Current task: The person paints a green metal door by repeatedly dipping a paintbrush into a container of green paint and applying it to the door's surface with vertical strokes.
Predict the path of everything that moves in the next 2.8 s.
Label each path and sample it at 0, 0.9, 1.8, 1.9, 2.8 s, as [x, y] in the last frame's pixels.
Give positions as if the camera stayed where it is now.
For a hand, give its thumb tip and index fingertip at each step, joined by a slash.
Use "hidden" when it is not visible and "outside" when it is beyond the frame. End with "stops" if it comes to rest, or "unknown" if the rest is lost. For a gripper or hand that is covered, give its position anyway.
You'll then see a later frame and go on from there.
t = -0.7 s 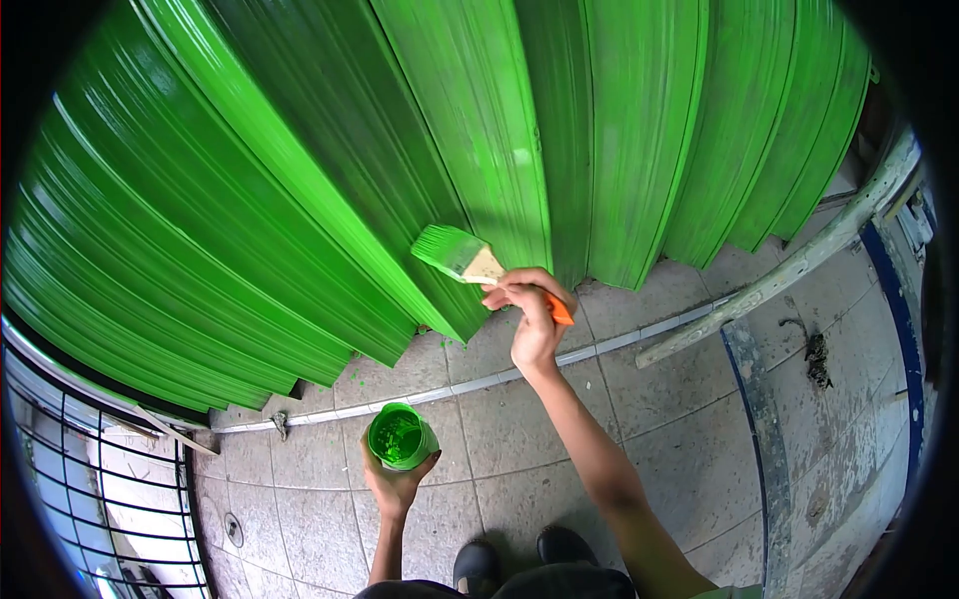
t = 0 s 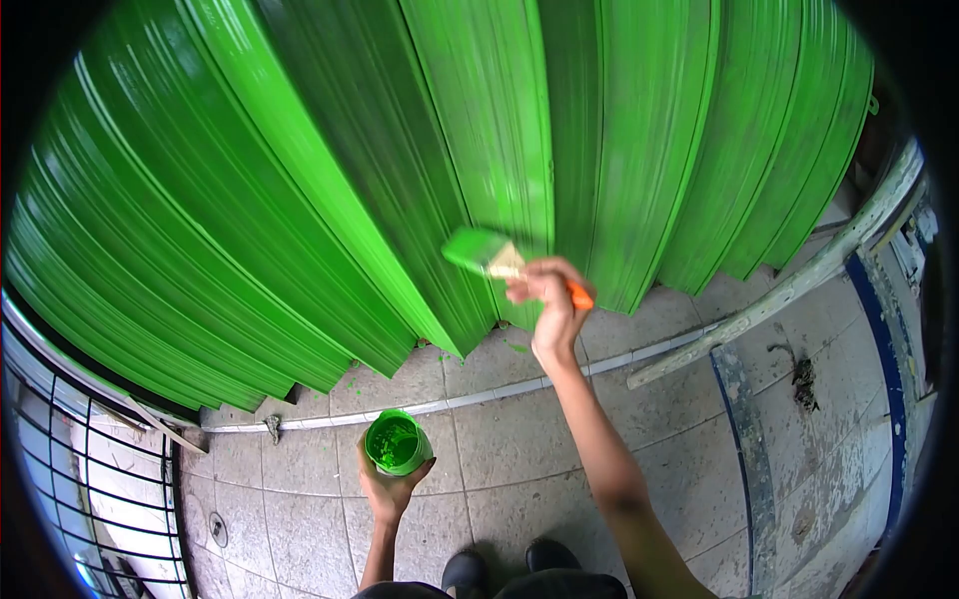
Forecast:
paintbrush with orange handle: [508, 264] [501, 287] [476, 214] [486, 180] [485, 249]
right hand: [540, 269]/[524, 272] [518, 286]/[508, 284] [510, 216]/[496, 215] [522, 205]/[505, 198] [514, 272]/[504, 270]

